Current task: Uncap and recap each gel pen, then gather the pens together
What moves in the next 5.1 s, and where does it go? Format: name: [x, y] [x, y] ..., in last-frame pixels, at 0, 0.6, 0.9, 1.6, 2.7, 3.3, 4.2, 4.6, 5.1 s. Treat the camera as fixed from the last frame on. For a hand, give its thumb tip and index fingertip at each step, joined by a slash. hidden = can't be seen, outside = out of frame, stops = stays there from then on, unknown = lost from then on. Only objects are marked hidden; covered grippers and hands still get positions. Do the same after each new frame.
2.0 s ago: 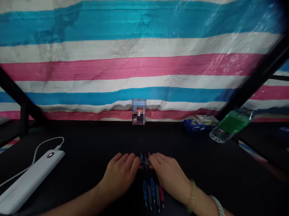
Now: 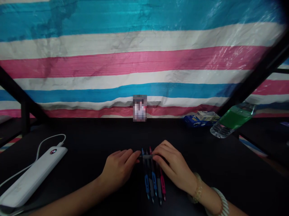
black gel pen with gray grip: [140, 157] [140, 155] [140, 155] [142, 152] [141, 144] [143, 146] [143, 150] stops
left hand: [138, 159]/[140, 153] [135, 158]/[138, 156] [135, 157]/[138, 155] [132, 151]/[137, 149] [127, 144]/[123, 142] [131, 147]/[126, 145] [134, 151]/[130, 150] stops
right hand: [152, 156]/[152, 159] [154, 153]/[152, 158] [154, 153]/[153, 158] [155, 153]/[154, 152] [165, 146]/[166, 146] [163, 148]/[165, 148] [155, 150]/[156, 154] [159, 149]/[155, 146] [158, 148]/[157, 155]

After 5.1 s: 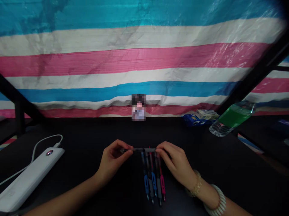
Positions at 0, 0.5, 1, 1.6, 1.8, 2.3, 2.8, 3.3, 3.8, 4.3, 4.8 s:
black gel pen with gray grip: [141, 150] [140, 152] [139, 153] [140, 157] [140, 158] [133, 155] [127, 162] [124, 162] [119, 159] [102, 155] hidden
left hand: [132, 150]/[128, 149] [132, 152]/[129, 152] [129, 151]/[128, 153] [130, 155]/[134, 159] [128, 157]/[134, 161] [125, 145]/[119, 132] [128, 145]/[126, 136] [127, 142]/[125, 135] [127, 140]/[124, 134] [111, 142]/[114, 135] [124, 150]/[130, 141]
right hand: [158, 148]/[157, 155] [157, 151]/[161, 163] [155, 153]/[156, 162] [155, 152]/[163, 166] [153, 152]/[163, 166] [150, 159]/[150, 172] [157, 147]/[154, 161] [159, 144]/[157, 159] [159, 144]/[157, 158] [158, 145]/[158, 158] [158, 144]/[157, 155]

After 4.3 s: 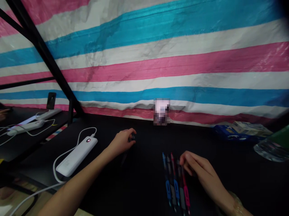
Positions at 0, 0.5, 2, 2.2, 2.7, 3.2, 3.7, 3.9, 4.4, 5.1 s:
black gel pen with gray grip: [127, 151] hidden [133, 153] [133, 153] [133, 153] [133, 153] [133, 153] [133, 153] [133, 153] hidden
blue gel pen: [167, 180] [167, 180] [164, 173] [163, 175] [160, 163] [160, 164] [161, 164] [162, 163] [163, 162] [164, 152]
left hand: [134, 141]/[137, 135] [145, 151]/[152, 144] [161, 175]/[157, 176] [161, 174]/[157, 182] [160, 165]/[159, 162] [157, 166]/[160, 162] [157, 163]/[159, 162] [156, 161]/[159, 160] [158, 162]/[156, 161] [150, 150]/[153, 147]
right hand: [184, 152]/[182, 167] [184, 152]/[181, 163] [172, 177]/[173, 180] [171, 175]/[172, 176] [173, 167]/[172, 163] [174, 166]/[176, 170] [174, 164]/[174, 169] [176, 161]/[174, 170] [176, 165]/[174, 162] [184, 154]/[185, 154]

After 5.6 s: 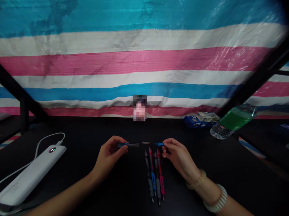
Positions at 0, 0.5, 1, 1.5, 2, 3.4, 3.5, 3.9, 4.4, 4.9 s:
blue gel pen: [142, 144] [142, 144] [142, 149] [140, 152] [140, 151] [137, 157] [137, 154] [128, 166] [129, 174] [129, 175]
left hand: [128, 145]/[126, 144] [127, 144]/[124, 144] [131, 149]/[129, 149] [133, 153]/[129, 151] [132, 151]/[128, 150] [128, 155]/[128, 156] [129, 152]/[126, 146] [129, 146]/[125, 136] [135, 155]/[134, 142] [135, 154]/[134, 145]
right hand: [164, 143]/[165, 144] [165, 143]/[166, 144] [159, 146]/[161, 145] [156, 148]/[160, 157] [156, 148]/[155, 158] [154, 151]/[164, 168] [152, 153]/[161, 170] [154, 154]/[150, 161] stops

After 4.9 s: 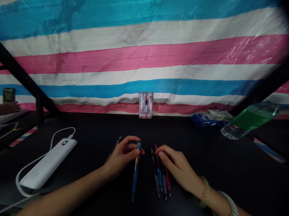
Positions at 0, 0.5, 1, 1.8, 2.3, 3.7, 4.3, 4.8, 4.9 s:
blue gel pen: [136, 170] [135, 165] [136, 167] [121, 152] hidden [117, 153] stops
black gel pen with gray grip: [155, 173] [155, 173] [155, 173] [155, 173] [155, 173] [152, 163] [149, 167] [149, 169] [149, 164]
left hand: [141, 150]/[140, 141] [139, 146]/[137, 137] [140, 148]/[138, 140] [126, 139]/[129, 132] [129, 144]/[137, 134] [148, 164]/[150, 158] [146, 169]/[144, 175] [150, 163]/[146, 180] [149, 161]/[147, 177]
right hand: [159, 152]/[156, 157] [159, 152]/[156, 158] [159, 152]/[157, 157] [160, 151]/[157, 157] [161, 150]/[158, 155] [160, 165]/[149, 156] [160, 166]/[154, 168] [159, 165]/[152, 163] [159, 162]/[151, 158]

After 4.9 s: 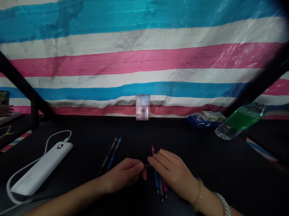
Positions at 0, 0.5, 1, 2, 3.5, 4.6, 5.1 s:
black gel pen with gray grip: [145, 166] [142, 160] [142, 159] [142, 159] [145, 146] [146, 145] [143, 143]
left hand: [145, 163]/[144, 179] [141, 162]/[141, 157] [140, 162]/[142, 156] [136, 162]/[139, 160] [133, 145]/[129, 142] [132, 145]/[130, 141] [129, 142]/[128, 140]
right hand: [155, 163]/[148, 160] [156, 160]/[153, 159] [154, 159]/[154, 162] [155, 158]/[154, 161] [164, 152]/[166, 150] [163, 152]/[160, 152] [157, 152]/[160, 150]

